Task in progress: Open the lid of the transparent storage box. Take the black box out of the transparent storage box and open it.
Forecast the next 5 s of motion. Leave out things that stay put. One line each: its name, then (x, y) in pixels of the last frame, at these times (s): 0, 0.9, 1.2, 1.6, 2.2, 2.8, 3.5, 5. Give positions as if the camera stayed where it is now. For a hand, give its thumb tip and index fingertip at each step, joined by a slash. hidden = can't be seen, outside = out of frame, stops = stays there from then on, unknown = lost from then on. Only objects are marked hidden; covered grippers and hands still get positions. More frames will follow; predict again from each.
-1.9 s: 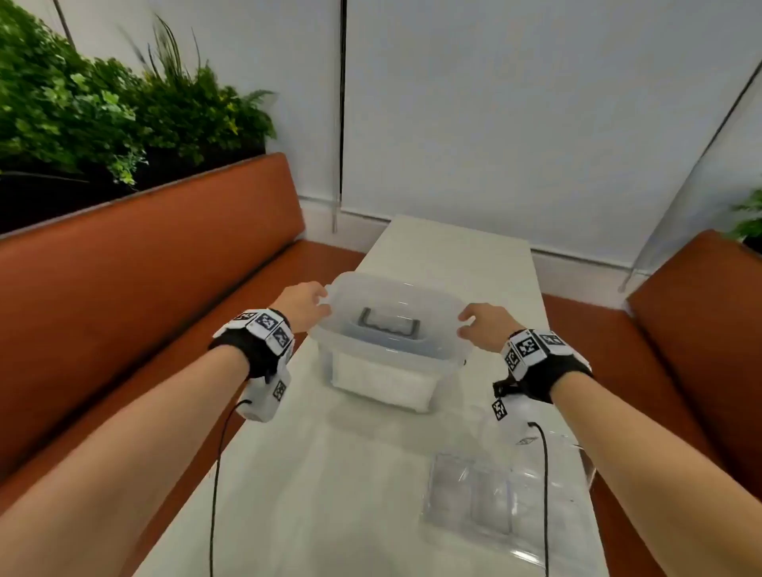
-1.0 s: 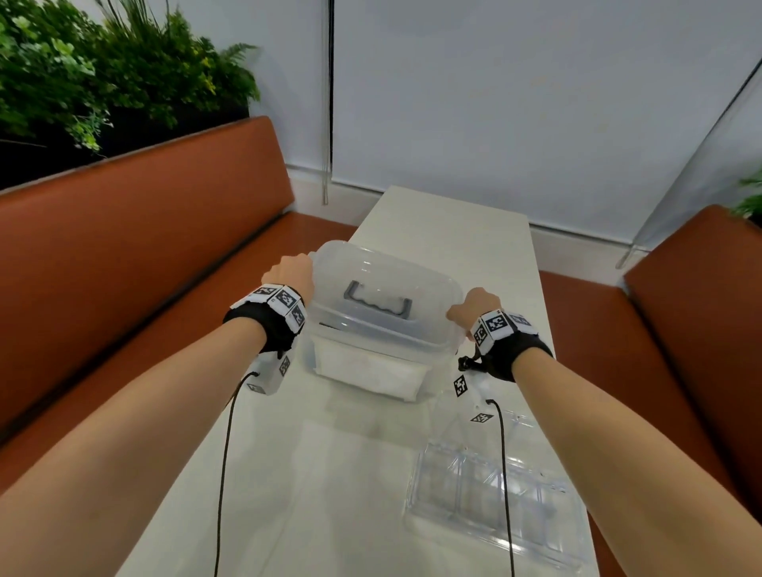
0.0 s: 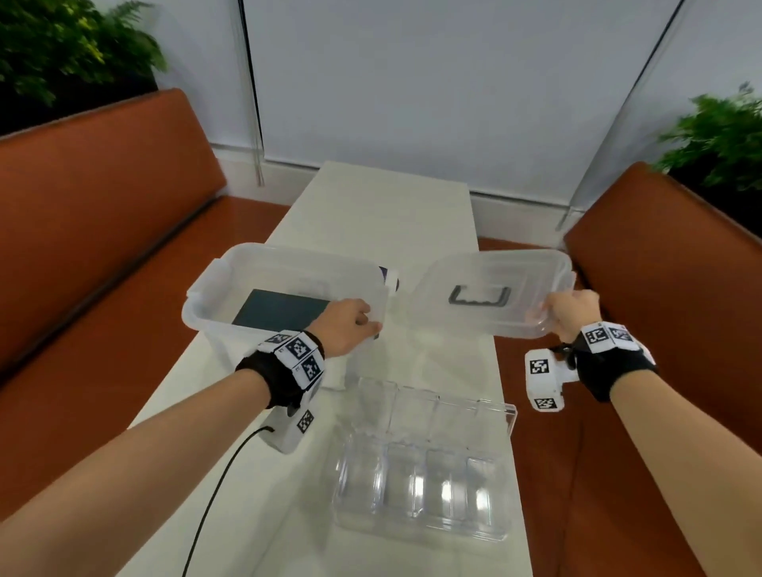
translucent lid with grey handle: (486, 294) (444, 337) (442, 338) (435, 340) (433, 339) (425, 344) stops
left hand: (379, 324)/(368, 314) (381, 321)/(367, 328) (381, 322)/(369, 331) (379, 321)/(369, 332) (379, 321)/(368, 331) (308, 294)/(307, 286) (210, 301)/(206, 273) (218, 305)/(205, 268)
right hand: (549, 304)/(570, 303) (498, 390)/(494, 394) (504, 383)/(483, 360) (474, 391)/(460, 367) (474, 394)/(450, 375) (359, 260)/(351, 256) (325, 327)/(337, 294) (324, 292)/(342, 286)

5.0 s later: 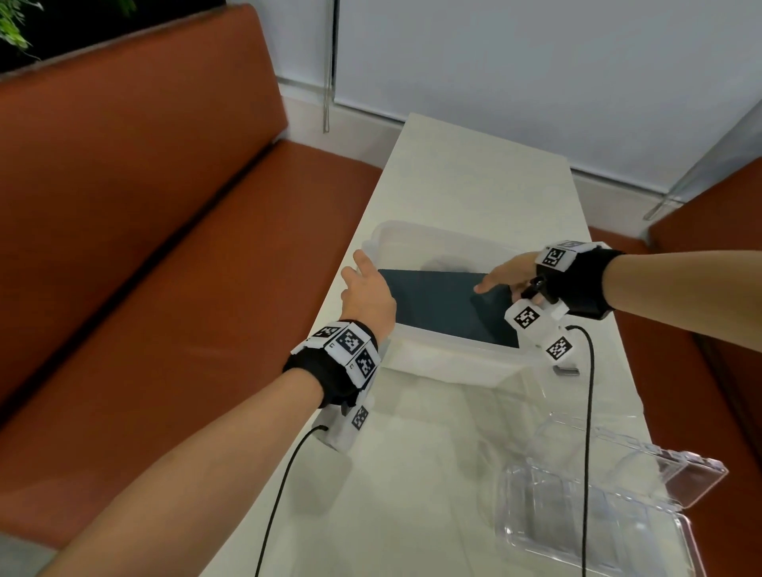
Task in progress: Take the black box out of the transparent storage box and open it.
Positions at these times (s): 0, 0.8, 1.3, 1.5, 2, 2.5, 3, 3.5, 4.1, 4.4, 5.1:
black box with hinged lid: (450, 307) (461, 291) (568, 257) (491, 367) (379, 494) (382, 498) (385, 520) (400, 496) (397, 445) (404, 448) (404, 448)
left hand: (373, 301)/(354, 254) (383, 280)/(356, 247) (403, 199)/(383, 200) (400, 311)/(391, 309) (327, 479)/(313, 447) (317, 512)/(299, 513) (332, 479)/(297, 445) (381, 405)/(327, 333) (368, 360)/(338, 285) (382, 446)/(384, 415) (348, 516)/(379, 455)
right hand: (481, 295)/(508, 292) (465, 253)/(495, 240) (681, 202)/(680, 194) (614, 342)/(588, 326) (439, 509)/(462, 484) (444, 564)/(449, 548) (478, 537)/(478, 546) (535, 485)/(534, 421) (531, 353)/(523, 347) (459, 462)/(442, 446) (389, 539)/(392, 462)

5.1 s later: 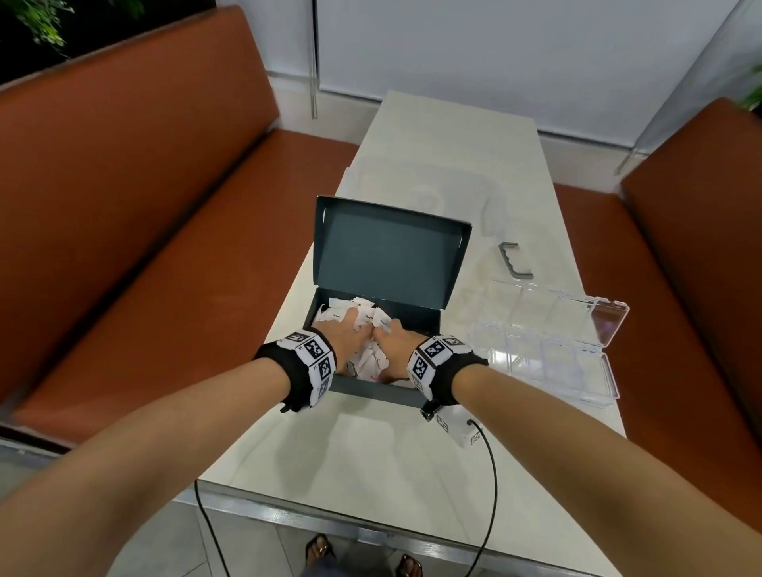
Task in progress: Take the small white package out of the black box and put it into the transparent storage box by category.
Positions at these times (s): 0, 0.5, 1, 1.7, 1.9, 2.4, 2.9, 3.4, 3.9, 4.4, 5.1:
small white packet with dark lettering: hidden hidden hidden (393, 274) (400, 266) (411, 277) (472, 314) (497, 334) (479, 357) (485, 357) (496, 358)
small white packet with dark lettering: hidden hidden hidden hidden hidden hidden hidden (463, 302) (439, 312) (435, 317) (473, 312)
white Stevia packet with green mark: hidden hidden hidden (373, 308) (377, 302) (383, 315) (430, 325) (474, 334) (452, 342) (447, 346) (445, 332)
small white packet with red lettering: hidden hidden (365, 289) (348, 272) (353, 281) hidden hidden hidden hidden hidden hidden
left hand: (342, 366)/(365, 327) (359, 353)/(375, 333) (363, 301)/(356, 303) (346, 272)/(338, 284) (353, 283)/(341, 282) (399, 273)/(416, 287) (472, 307)/(472, 310) (480, 317)/(475, 315) (457, 325)/(453, 322) (451, 328)/(449, 328) (455, 300)/(469, 311)
right hand: (376, 382)/(376, 335) (388, 353)/(390, 348) (382, 296)/(385, 291) (386, 296)/(387, 279) (395, 289)/(394, 277) (401, 300)/(404, 291) (492, 293)/(495, 293) (523, 322)/(517, 319) (501, 336)/(491, 338) (485, 354)/(490, 354) (488, 320)/(488, 316)

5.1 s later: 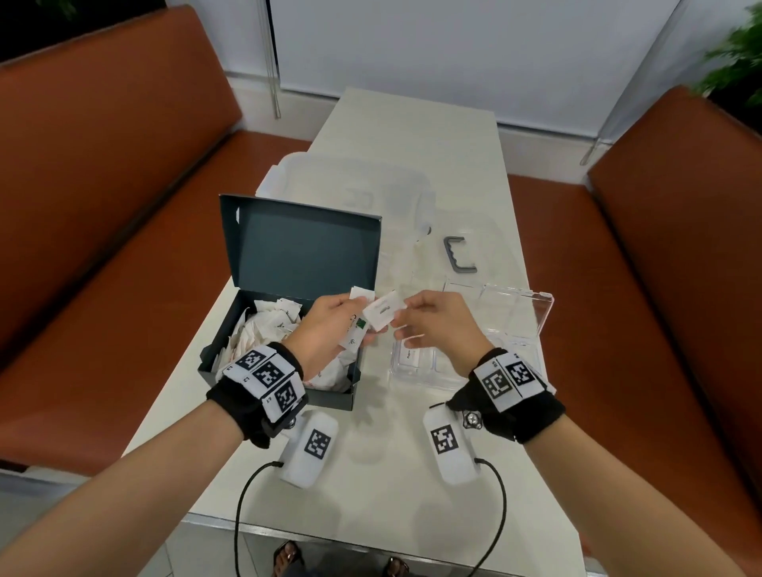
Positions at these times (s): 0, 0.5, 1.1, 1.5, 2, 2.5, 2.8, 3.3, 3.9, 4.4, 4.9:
small white packet with dark lettering: (383, 309) (409, 284) (372, 288) (389, 308) (396, 293) (390, 298) (395, 301) hidden hidden hidden (410, 353)
white Stevia packet with green mark: (356, 331) (355, 337) (351, 322) (349, 312) (348, 307) (362, 316) (368, 317) (348, 325) (337, 331) (340, 331) (343, 341)
left hand: (365, 298)/(381, 308) (370, 313)/(375, 308) (377, 300)/(378, 299) (376, 306)/(383, 310) (371, 302)/(378, 301) (381, 308)/(381, 304) (383, 312)/(392, 310) (361, 319)/(370, 316) (349, 325)/(359, 321) (352, 324)/(362, 321) (352, 316)/(364, 318)
right hand: (397, 316)/(398, 313) (415, 300)/(411, 304) (378, 324)/(379, 328) (408, 299)/(408, 284) (405, 301)/(407, 295) (393, 307)/(407, 300) (401, 305)/(405, 305) (418, 336)/(419, 328) (423, 340)/(422, 338) (413, 351)/(413, 341) (419, 315)/(417, 318)

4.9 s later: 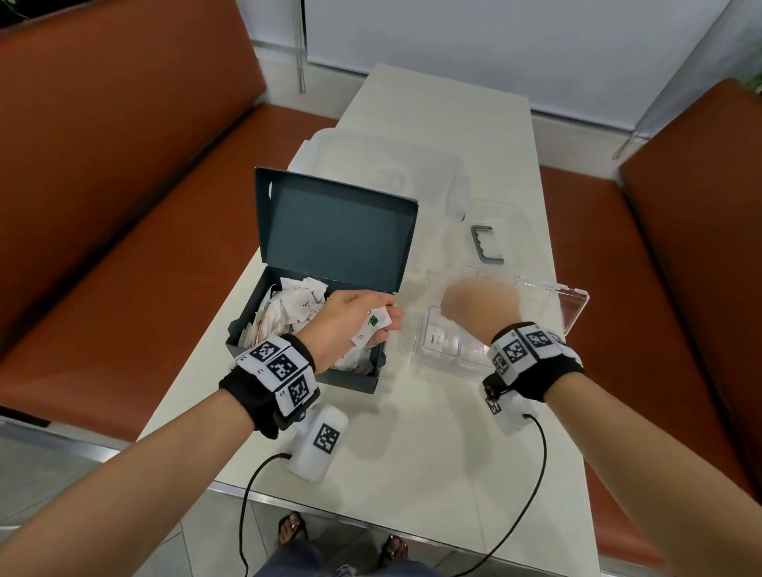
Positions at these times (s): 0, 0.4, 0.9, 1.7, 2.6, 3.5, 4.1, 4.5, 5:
white Stevia packet with green mark: (371, 325) (397, 309) (434, 308) (478, 345) (467, 348) (471, 354) stops
small white packet with red lettering: hidden hidden (410, 313) (448, 306) (433, 315) (523, 319) (517, 337) (513, 349) (508, 362)
left hand: (383, 300)/(394, 303) (407, 298)/(416, 270) (416, 312)/(422, 302) (456, 309)/(454, 299) (440, 316)/(440, 307) (506, 316)/(507, 307) (486, 333)/(494, 331) (477, 333)/(486, 332) (454, 320)/(465, 320)
right hand: (447, 303)/(444, 307) (403, 301)/(415, 289) (438, 309)/(440, 293) (481, 335)/(481, 322) (465, 350)/(471, 341) (535, 325)/(538, 317) (513, 349)/(508, 347) (511, 346)/(503, 348) (512, 308)/(505, 311)

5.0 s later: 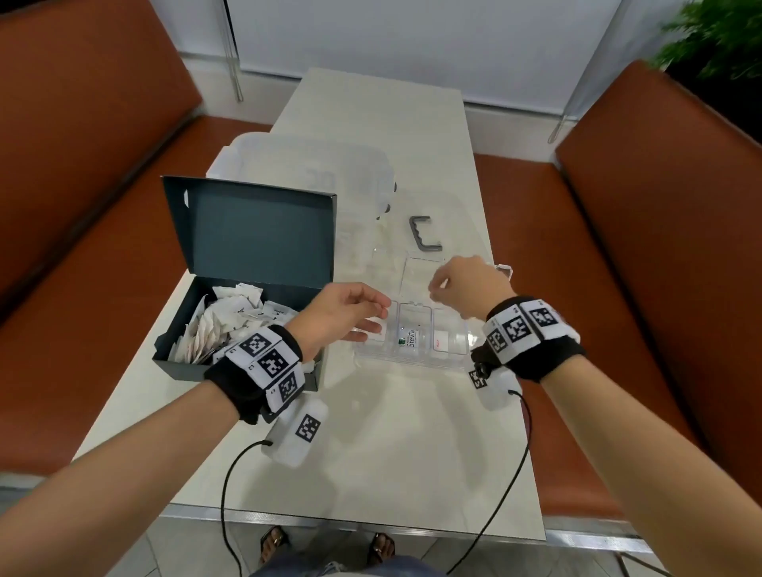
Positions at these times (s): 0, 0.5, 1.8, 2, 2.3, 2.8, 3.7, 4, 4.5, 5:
small white packet with red lettering: hidden hidden hidden hidden (248, 281) (273, 272) (407, 295) (441, 299) (443, 337) (441, 339)
bunch of small white packets: hidden hidden hidden (242, 286) (227, 251) (266, 258) (376, 270) (398, 274) (394, 281) (382, 287)
left hand: (378, 306)/(389, 305) (243, 321)/(255, 312) (239, 315)/(257, 311) (226, 289)/(234, 292) (231, 265)/(246, 258) (268, 249)/(291, 266) (398, 294)/(397, 282) (421, 295)/(419, 289) (415, 294)/(413, 289) (403, 301)/(402, 296)
right hand: (437, 288)/(432, 293) (274, 317)/(273, 309) (294, 306)/(283, 303) (300, 291)/(289, 287) (257, 282)/(256, 291) (280, 271)/(271, 276) (419, 288)/(418, 281) (452, 299)/(454, 287) (451, 326)/(455, 321) (458, 328)/(450, 325)

